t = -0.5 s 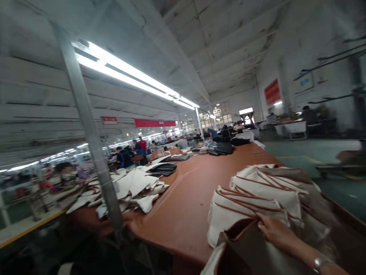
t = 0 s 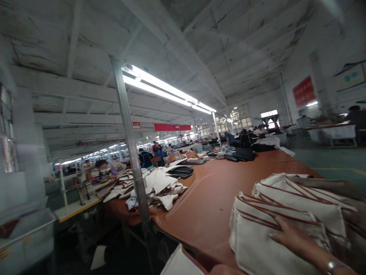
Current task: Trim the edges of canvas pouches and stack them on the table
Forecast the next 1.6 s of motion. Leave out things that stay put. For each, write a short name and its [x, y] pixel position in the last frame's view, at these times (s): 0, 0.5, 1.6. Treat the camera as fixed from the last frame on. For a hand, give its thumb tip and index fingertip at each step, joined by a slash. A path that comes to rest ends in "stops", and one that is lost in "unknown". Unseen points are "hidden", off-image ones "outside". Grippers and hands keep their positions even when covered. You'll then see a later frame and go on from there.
thin metal trimming tool: hidden [319, 261] [317, 251]
cream canvas pouch with brown trim: [282, 264] outside [316, 274]

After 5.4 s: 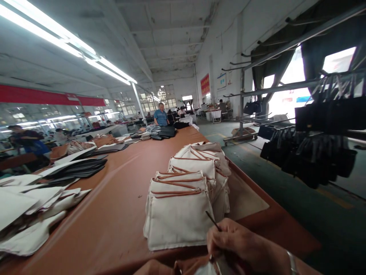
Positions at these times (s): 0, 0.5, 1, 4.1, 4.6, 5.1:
thin metal trimming tool: [214, 223] [195, 242] [200, 244] [215, 249] [205, 220] [206, 127]
cream canvas pouch with brown trim: [206, 267] outside outside [205, 272] [203, 247] [173, 133]
right hand: [212, 240]/[214, 255] outside outside/[186, 265] outside [196, 260]/[187, 228] [193, 124]/[193, 129]

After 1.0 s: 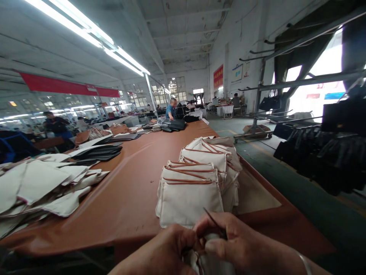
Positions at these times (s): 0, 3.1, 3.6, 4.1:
thin metal trimming tool: [215, 223] [229, 229] [220, 204] [221, 119]
cream canvas pouch with brown trim: [210, 258] [220, 247] [217, 227] [188, 123]
right hand: [210, 250]/[202, 239] [227, 261]/[231, 266] [212, 236]/[201, 210] [209, 114]/[208, 120]

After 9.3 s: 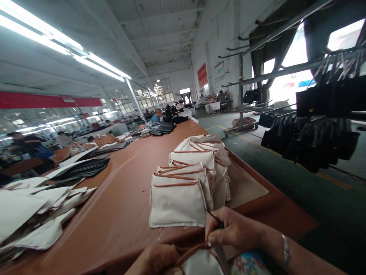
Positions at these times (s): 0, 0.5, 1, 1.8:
thin metal trimming tool: [215, 218] [201, 211] [188, 241] [203, 232]
cream canvas pouch with brown trim: [200, 263] [210, 267] outside [200, 271]
right hand: [209, 245]/[210, 243] [195, 249]/[198, 243] outside/[181, 263] [198, 260]/[203, 260]

